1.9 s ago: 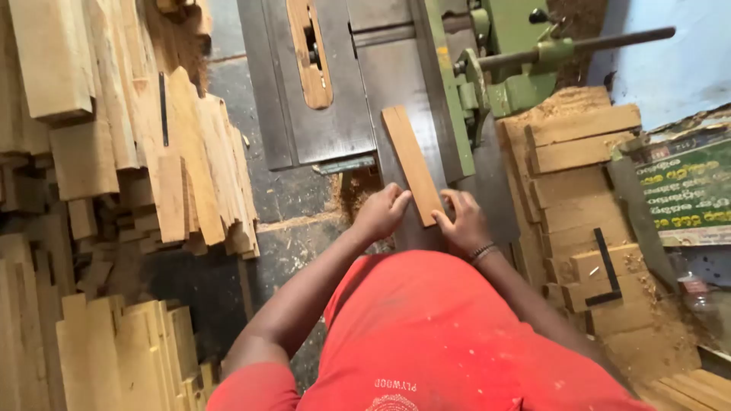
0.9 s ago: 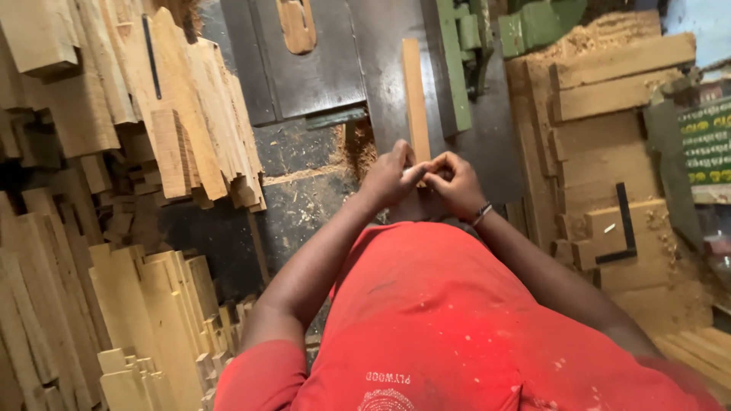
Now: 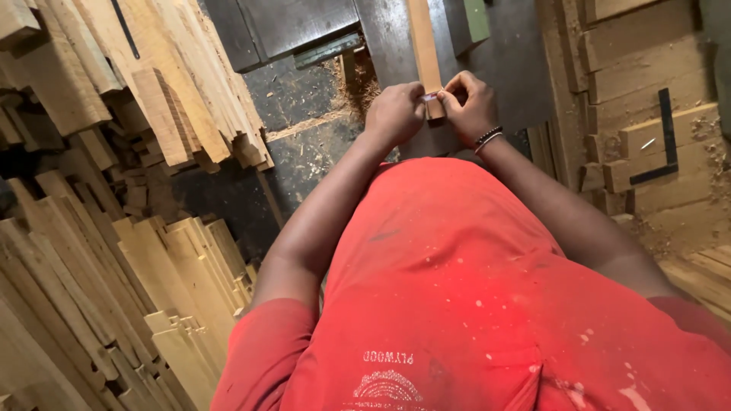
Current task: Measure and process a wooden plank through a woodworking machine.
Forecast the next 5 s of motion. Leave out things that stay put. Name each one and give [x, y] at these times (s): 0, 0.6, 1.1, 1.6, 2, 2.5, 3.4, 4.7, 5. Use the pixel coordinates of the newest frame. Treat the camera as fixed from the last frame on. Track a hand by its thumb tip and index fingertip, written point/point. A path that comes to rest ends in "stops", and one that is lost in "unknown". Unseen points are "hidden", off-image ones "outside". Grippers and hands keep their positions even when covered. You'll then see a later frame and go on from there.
short wooden plank: [424, 48] [420, 50] [419, 25] [442, 24] [492, 1] [498, 20] outside [470, 55] [443, 65]
small white tape measure: [418, 100] [415, 99] [416, 85] [388, 58] [363, 34] [328, 1] stops
left hand: [422, 102]/[421, 97] [417, 101]/[419, 95] [416, 90]/[416, 86] [341, 1]/outside outside [395, 54]/[397, 5] [452, 36]/[467, 10] [453, 74]/[438, 18] [412, 87]/[426, 52]
right hand: [439, 92]/[449, 94] [437, 92]/[445, 93] [438, 89]/[450, 76] [455, 106]/[461, 77] [471, 92]/[491, 77] [480, 105]/[503, 72] [474, 53]/[481, 4] [466, 124]/[483, 90] [430, 141]/[435, 122]

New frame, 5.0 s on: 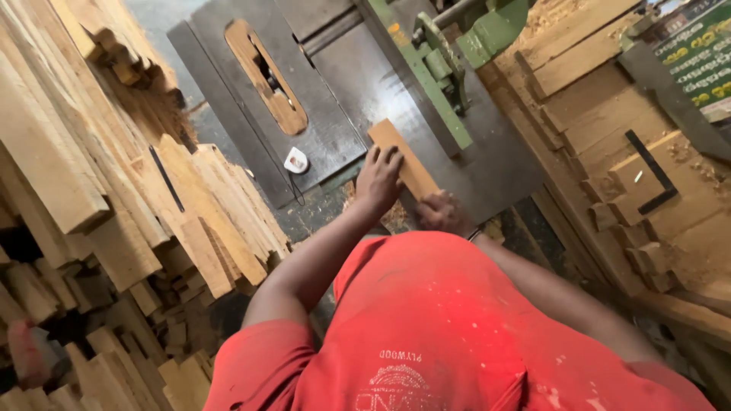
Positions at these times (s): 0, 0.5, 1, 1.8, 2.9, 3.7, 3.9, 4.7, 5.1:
short wooden plank: [407, 163] [418, 126] [412, 109] [411, 58] [407, 21] [405, 11] [404, 10] outside outside
left hand: [397, 183]/[399, 156] [402, 147]/[414, 120] [399, 126]/[405, 100] [394, 79]/[398, 48] [391, 41]/[396, 9] [387, 34]/outside [389, 36]/outside [395, 39]/outside [388, 20]/outside
right hand: [426, 220]/[425, 204] [422, 167]/[413, 156] [411, 161]/[405, 123] [388, 132]/[399, 76] [389, 94]/[399, 37] [386, 87]/[395, 29] [386, 84]/[398, 25] [384, 74]/[395, 13] [381, 66]/outside

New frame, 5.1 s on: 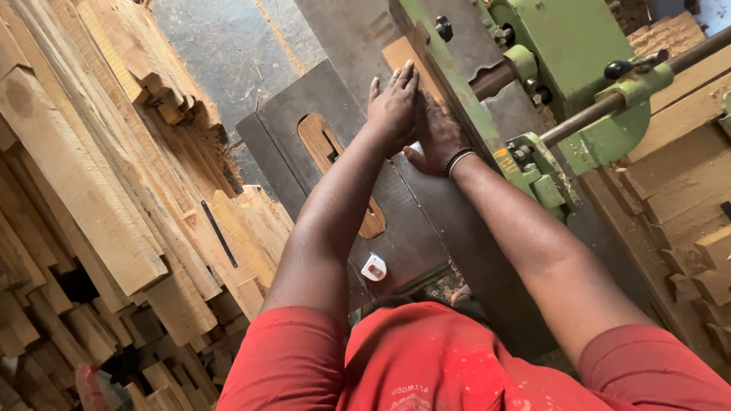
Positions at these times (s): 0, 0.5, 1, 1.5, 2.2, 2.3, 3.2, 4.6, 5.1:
short wooden plank: [425, 82] [420, 78] [417, 74] [413, 71] [406, 57] [405, 50] outside [437, 213] [417, 210]
small white tape measure: [373, 268] [373, 268] [373, 268] [373, 268] [373, 268] [373, 268] [373, 268] [429, 324] [422, 320]
left hand: [411, 109]/[413, 69] [410, 97]/[411, 63] [401, 93]/[409, 62] [400, 87]/[404, 55] [393, 72]/[397, 42] [389, 65]/[394, 34] [378, 225]/[372, 201] [441, 284]/[432, 265] [438, 279]/[431, 264]
right hand: [406, 151]/[419, 92] [399, 147]/[417, 88] [397, 145]/[413, 87] [395, 141]/[410, 83] [382, 125]/[399, 66] [380, 119]/[399, 59] [359, 9]/outside [454, 256]/[462, 223] [447, 265]/[448, 259]

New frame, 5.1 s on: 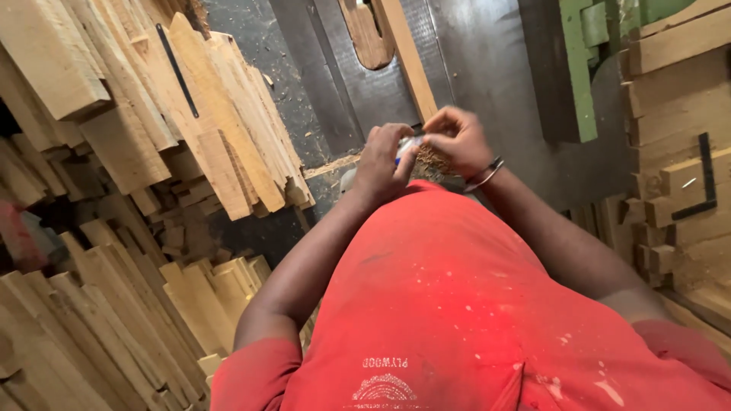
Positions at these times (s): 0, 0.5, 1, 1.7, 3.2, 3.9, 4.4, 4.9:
short wooden plank: [408, 59] [412, 54] [411, 44] [410, 39] [411, 34] [538, 105] [499, 62] [514, 27]
small white tape measure: [404, 148] [395, 118] [407, 91] [410, 77] outside outside [494, 6] [494, 6]
left hand: [413, 150]/[409, 132] [400, 127]/[399, 116] [409, 100]/[413, 96] [408, 91]/[407, 90] outside [371, 3]/outside [461, 96]/[478, 59] [478, 47]/[488, 22]
right hand: [425, 140]/[427, 133] [432, 93]/[444, 87] [429, 90]/[437, 92] [418, 102]/[431, 84] [421, 109]/[441, 99] [532, 183]/[554, 164] [489, 127]/[479, 99] [482, 101]/[492, 48]

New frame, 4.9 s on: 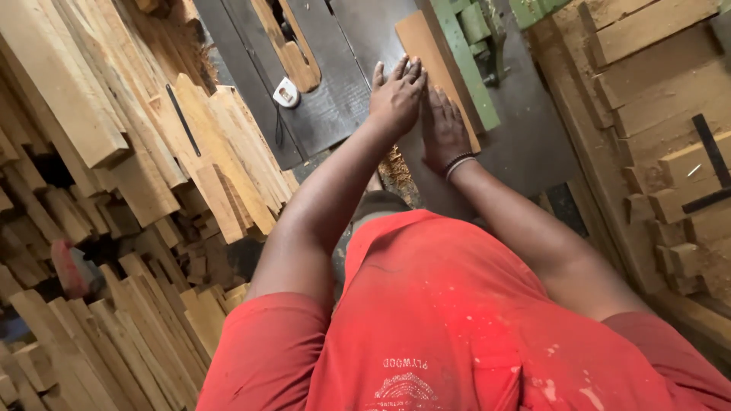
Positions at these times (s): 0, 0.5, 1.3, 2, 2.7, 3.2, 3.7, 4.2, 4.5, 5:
short wooden plank: [435, 78] [433, 20] outside outside outside outside outside outside outside [499, 126]
small white tape measure: [286, 94] [286, 94] [286, 94] [286, 94] [286, 94] [286, 94] [286, 94] [286, 94] [395, 133] [377, 123]
left hand: [414, 93]/[422, 69] [412, 45]/[418, 18] outside outside outside outside outside [316, 42]/[301, 4] [398, 135]/[388, 103] [393, 147]/[379, 108]
right hand: [428, 141]/[427, 93] [410, 91]/[424, 33] [409, 33]/outside outside outside outside outside outside outside [499, 170]/[508, 140]

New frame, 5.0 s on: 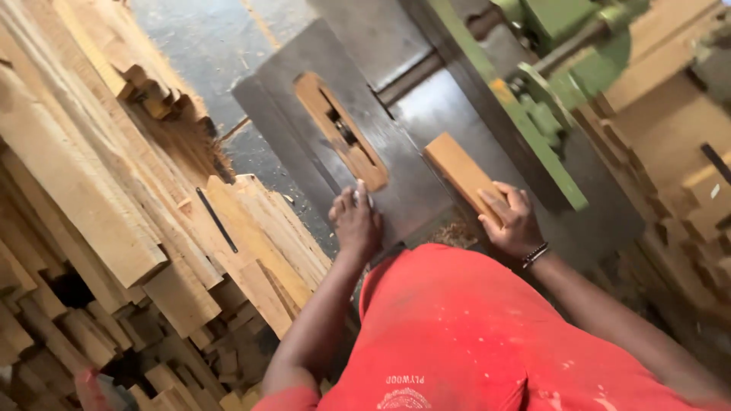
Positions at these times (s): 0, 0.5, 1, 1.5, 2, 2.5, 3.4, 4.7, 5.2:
short wooden plank: [468, 178] [450, 169] [464, 135] [466, 123] [468, 111] [472, 92] [468, 58] [467, 31] [453, 27]
small white tape measure: [361, 196] [426, 199] [524, 202] stops
left hand: [380, 213]/[361, 183] [381, 203]/[364, 171] [460, 143]/[453, 120] [465, 131]/[458, 112] [462, 116]/[457, 98] [470, 102]/[461, 76] [460, 69]/[454, 44] [456, 36]/[452, 10] [446, 31]/[438, 2]
right hand: [480, 217]/[480, 189] [468, 216]/[456, 191] [478, 190]/[468, 164] [463, 178]/[454, 140] [450, 173]/[457, 124] [451, 160]/[455, 110] [445, 119]/[448, 67] [440, 89]/[441, 36] [431, 85]/[428, 39]

